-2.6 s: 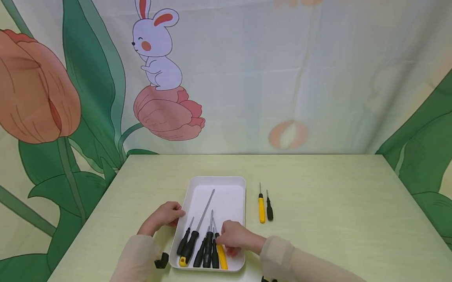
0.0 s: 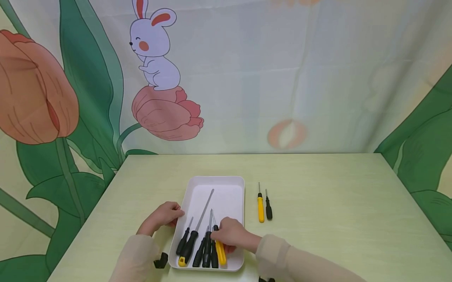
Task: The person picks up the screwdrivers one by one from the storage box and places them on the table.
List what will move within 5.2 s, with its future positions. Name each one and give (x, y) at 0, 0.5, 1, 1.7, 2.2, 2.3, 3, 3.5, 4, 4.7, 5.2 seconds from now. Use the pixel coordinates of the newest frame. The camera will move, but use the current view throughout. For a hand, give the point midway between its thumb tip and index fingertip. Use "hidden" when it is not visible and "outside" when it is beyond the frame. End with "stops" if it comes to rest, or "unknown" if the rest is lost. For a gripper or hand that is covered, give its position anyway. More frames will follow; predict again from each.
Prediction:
yellow-handled screwdriver: (219, 247) (223, 235) (230, 223) (242, 212) (251, 204) (253, 202) (265, 198) (270, 197) (275, 199) (276, 202) (276, 203)
right hand: (214, 227) (218, 221) (224, 211) (234, 201) (243, 195) (245, 194) (255, 189) (260, 188) (264, 190) (265, 193) (265, 195)

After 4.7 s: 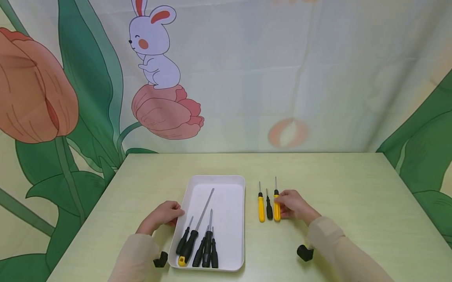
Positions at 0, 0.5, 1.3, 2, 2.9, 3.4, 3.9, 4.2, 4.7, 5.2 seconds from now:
right hand: (265, 193) (265, 194) (265, 195) (265, 194) (267, 193) (267, 190) (265, 189) (262, 190) (256, 192) (250, 195)

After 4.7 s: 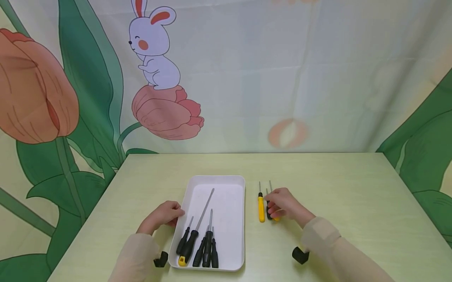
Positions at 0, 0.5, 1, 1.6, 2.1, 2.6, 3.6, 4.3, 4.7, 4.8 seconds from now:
right hand: (256, 192) (250, 195) (244, 198) (235, 203) (228, 210) (219, 216) (209, 231) (211, 233) stops

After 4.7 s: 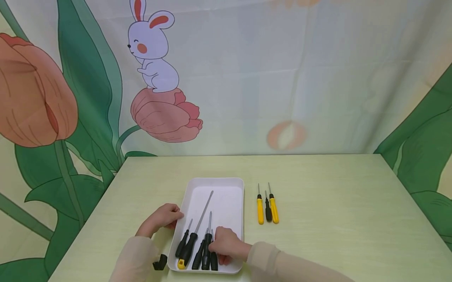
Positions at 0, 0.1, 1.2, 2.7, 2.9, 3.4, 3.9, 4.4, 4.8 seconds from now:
small black screwdriver: (213, 255) (213, 255) (215, 255) (217, 243) (218, 239) (223, 231) (230, 224) (238, 214) (247, 208)
right hand: (212, 238) (212, 238) (210, 237) (213, 224) (214, 221) (218, 214) (224, 207) (231, 198) (239, 193)

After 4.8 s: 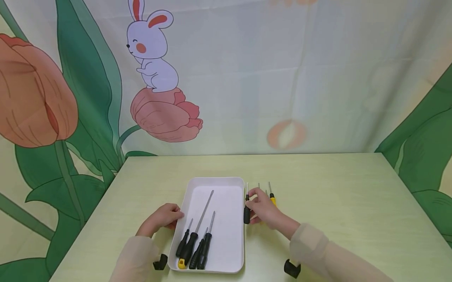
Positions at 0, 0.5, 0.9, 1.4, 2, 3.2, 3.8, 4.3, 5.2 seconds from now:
small black screwdriver: (247, 208) (258, 202) (265, 198) (274, 197) (280, 199) (283, 204) stops
right hand: (239, 193) (249, 189) (255, 186) (263, 185) (269, 187) (271, 192) stops

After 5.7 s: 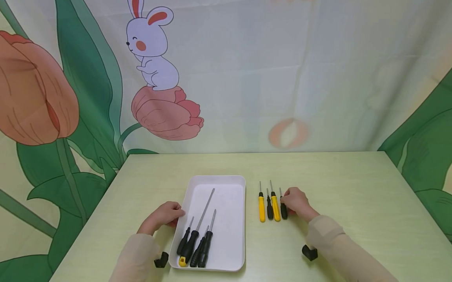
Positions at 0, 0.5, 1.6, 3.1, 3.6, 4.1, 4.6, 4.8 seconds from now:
right hand: (272, 193) (274, 191) (266, 190) (248, 201) (243, 204) (238, 207) (233, 212) (231, 213)

